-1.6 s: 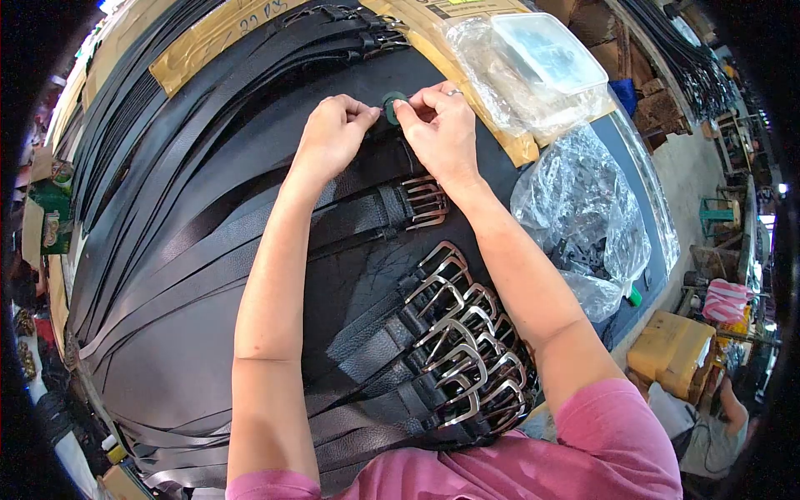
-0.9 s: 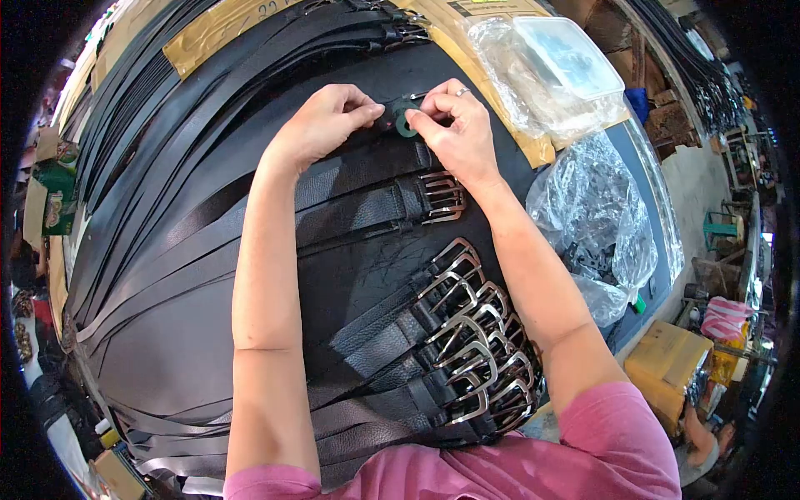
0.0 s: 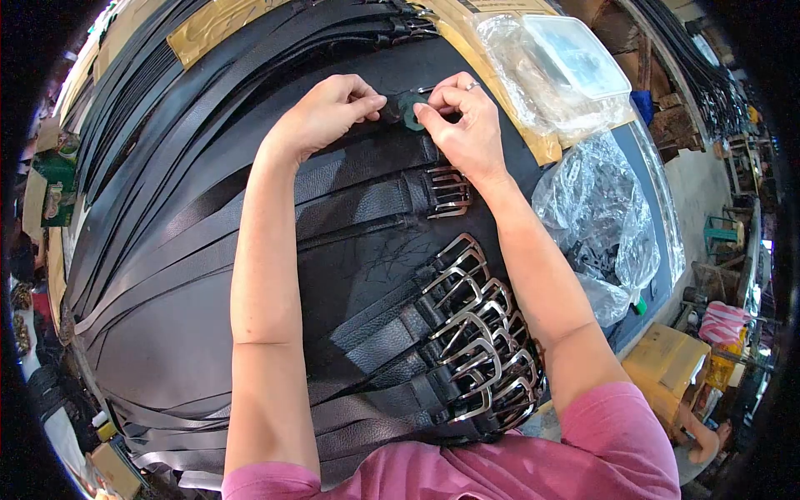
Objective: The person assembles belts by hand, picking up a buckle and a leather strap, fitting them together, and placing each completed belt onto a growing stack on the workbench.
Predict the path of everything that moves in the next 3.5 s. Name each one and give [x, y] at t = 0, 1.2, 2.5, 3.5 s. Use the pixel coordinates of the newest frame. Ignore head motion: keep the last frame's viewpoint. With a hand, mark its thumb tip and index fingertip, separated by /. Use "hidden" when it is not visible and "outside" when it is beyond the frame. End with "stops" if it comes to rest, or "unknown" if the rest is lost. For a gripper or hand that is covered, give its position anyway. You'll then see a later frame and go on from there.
small dark green hook-shaped tool: [412, 114] [473, 56] [484, 77] hidden
small bunch of black buckled belts: [225, 197] [300, 164] [207, 205] [183, 237]
left hand: [382, 101]/[376, 108] [402, 95]/[414, 94] [418, 186]/[418, 132] [421, 240]/[414, 184]
right hand: [419, 109]/[430, 112] [491, 62]/[477, 71] [495, 74]/[483, 79] [597, 242]/[564, 225]

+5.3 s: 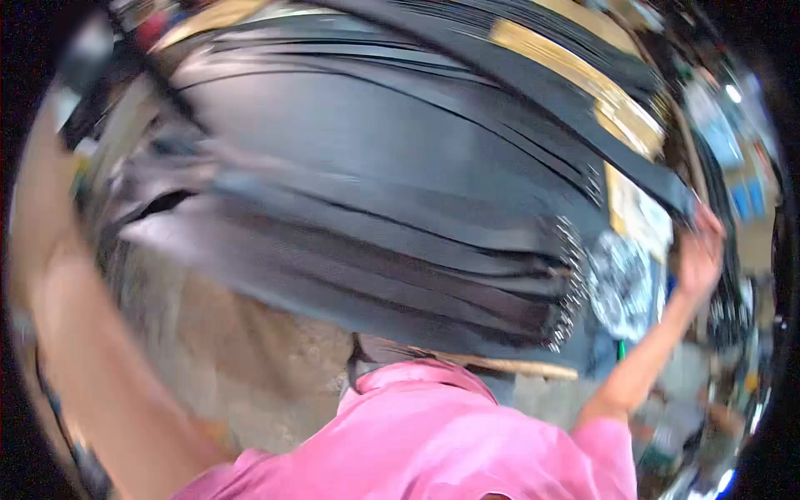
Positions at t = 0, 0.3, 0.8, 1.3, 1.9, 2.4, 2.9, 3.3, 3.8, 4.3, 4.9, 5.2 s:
small dark green hook-shaped tool: hidden hidden [601, 195] [619, 219] [638, 222] [638, 221] [633, 216] [649, 229] [702, 285] hidden hidden hidden
small bunch of black buckled belts: [425, 31] [406, 123] [392, 181] [447, 180] stops
small bunch of black buckled belts: [388, 90] [388, 90] [388, 90] [388, 90] [456, 102] [455, 93] [490, 114] [520, 129] [600, 131] [743, 154] [449, 37] [402, 183]
right hand: [718, 241]/[710, 211] [661, 200]/[652, 199] [604, 201]/[596, 201] [624, 223]/[615, 216] [640, 227]/[632, 226] [640, 226]/[634, 218] [635, 221]/[631, 218] [643, 238]/[644, 229] [696, 287]/[699, 284] [766, 328]/[765, 321] [683, 194]/[676, 183] [614, 193]/[606, 198]

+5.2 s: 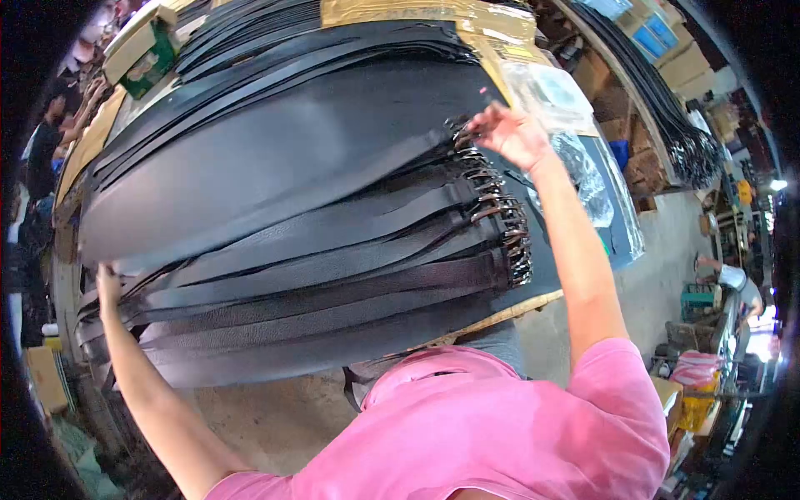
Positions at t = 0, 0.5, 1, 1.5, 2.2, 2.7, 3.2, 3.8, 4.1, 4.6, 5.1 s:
small dark green hook-shaped tool: hidden [515, 137] [553, 196] [551, 193] [554, 195] [552, 195] [552, 196] [581, 216] [636, 272] [629, 278] [626, 300]
small bunch of black buckled belts: [288, 221] [396, 197] stops
left hand: [111, 273]/[109, 263] [133, 217]/[132, 216] unknown
right hand: [498, 103]/[491, 113] [524, 141]/[516, 148] [561, 200]/[552, 204] [558, 200]/[549, 203] [561, 199]/[552, 202] [561, 198]/[551, 201] [560, 199]/[550, 205] [590, 223]/[586, 212] [640, 270]/[637, 266] [635, 274]/[635, 271] [632, 283]/[631, 280]

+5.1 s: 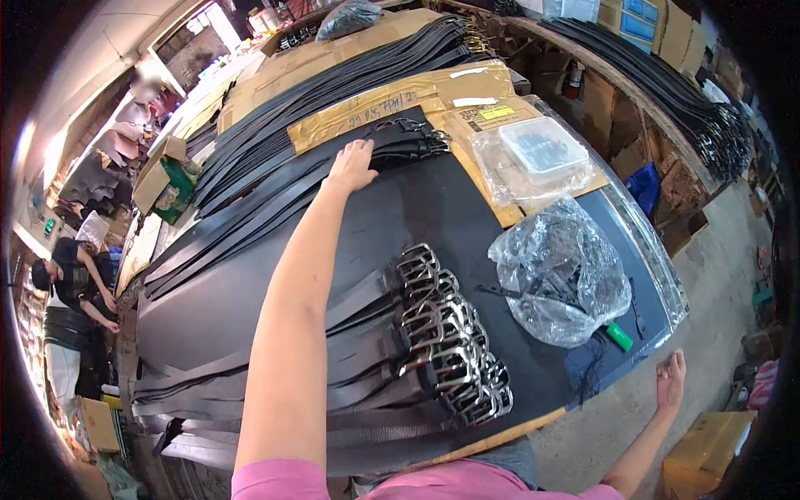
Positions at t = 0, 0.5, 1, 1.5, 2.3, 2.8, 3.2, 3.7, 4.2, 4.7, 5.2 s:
small dark green hook-shaped tool: [666, 382] [668, 396] [655, 353] [614, 270] [464, 202] [475, 193] [474, 183] [456, 197] [441, 208] stops
thick bunch of black buckled belts: [262, 210] [271, 211] [269, 219] [284, 242] [295, 237] [304, 249] stops
left hand: [372, 173]/[371, 142] [360, 173]/[356, 156] [337, 197]/[335, 181] [362, 254]/[338, 222] [416, 191]/[391, 177] [420, 192]/[414, 177] [446, 203]/[438, 193] [425, 202]/[422, 204] stops
right hand: [672, 359]/[672, 355] [673, 397]/[674, 389] [709, 377]/[710, 359] [621, 272]/[614, 261] [467, 208]/[466, 214] [478, 198]/[474, 201] [478, 189]/[471, 195] [460, 200]/[460, 208] [447, 211]/[456, 215] stops

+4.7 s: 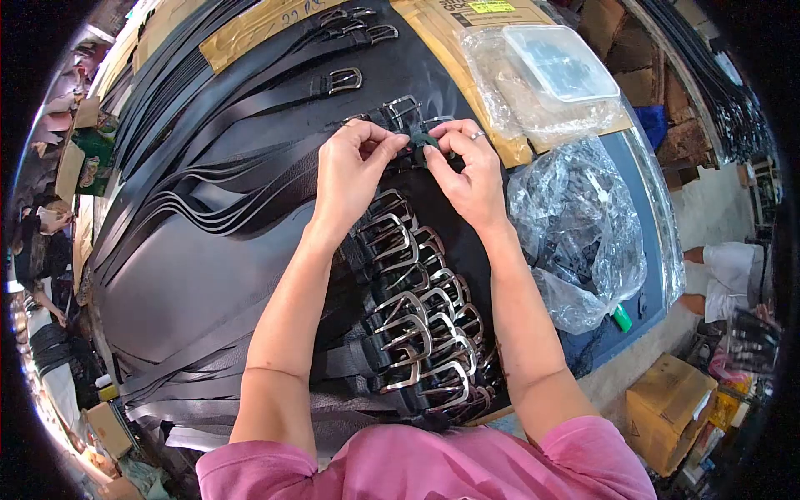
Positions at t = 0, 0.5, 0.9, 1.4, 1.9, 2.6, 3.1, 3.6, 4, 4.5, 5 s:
small dark green hook-shaped tool: [421, 144] [426, 142] [464, 119] [448, 131] [442, 135] [459, 139] [454, 148] [447, 147] [446, 147] [422, 138] [416, 142]
left hand: [399, 140]/[391, 143] [398, 142]/[391, 141] [416, 131]/[408, 112] [412, 132]/[406, 129] [411, 133]/[405, 130] [411, 155]/[415, 145] [420, 153]/[423, 146] [417, 156]/[421, 148] [416, 154]/[422, 147] [390, 139]/[385, 133] [390, 140]/[381, 138]
right hand: [431, 150]/[445, 155] [439, 145]/[451, 153] [469, 124]/[468, 141] [453, 133]/[463, 145] [444, 139]/[455, 145] [463, 139]/[467, 148] [458, 146]/[465, 159] [451, 152]/[460, 161] [452, 152]/[461, 161] [428, 143]/[438, 149] [422, 149]/[437, 156]

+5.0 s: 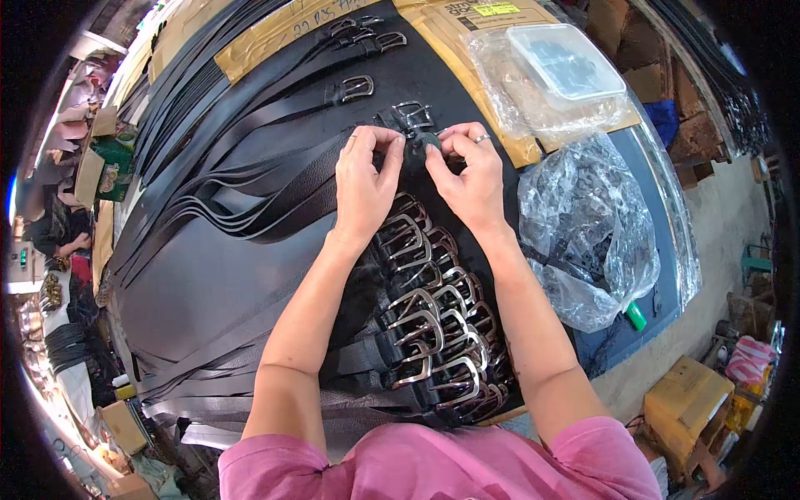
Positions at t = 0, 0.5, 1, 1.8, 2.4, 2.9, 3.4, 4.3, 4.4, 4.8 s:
small dark green hook-shaped tool: [425, 145] [431, 138] [474, 114] [478, 118] [469, 127] [435, 142] [433, 144] [455, 142] stops
left hand: [400, 143]/[392, 141] [402, 145]/[391, 139] [416, 167]/[412, 138] [405, 162]/[411, 144] [419, 139]/[412, 139] [410, 134]/[402, 138] [411, 134]/[402, 136] [432, 139]/[424, 135] stops
right hand: [432, 151]/[446, 158] [438, 144]/[449, 151] [482, 122]/[473, 131] [485, 125]/[483, 135] [474, 128]/[470, 143] [440, 147]/[451, 150] [440, 148]/[450, 152] [462, 143]/[470, 151] stops

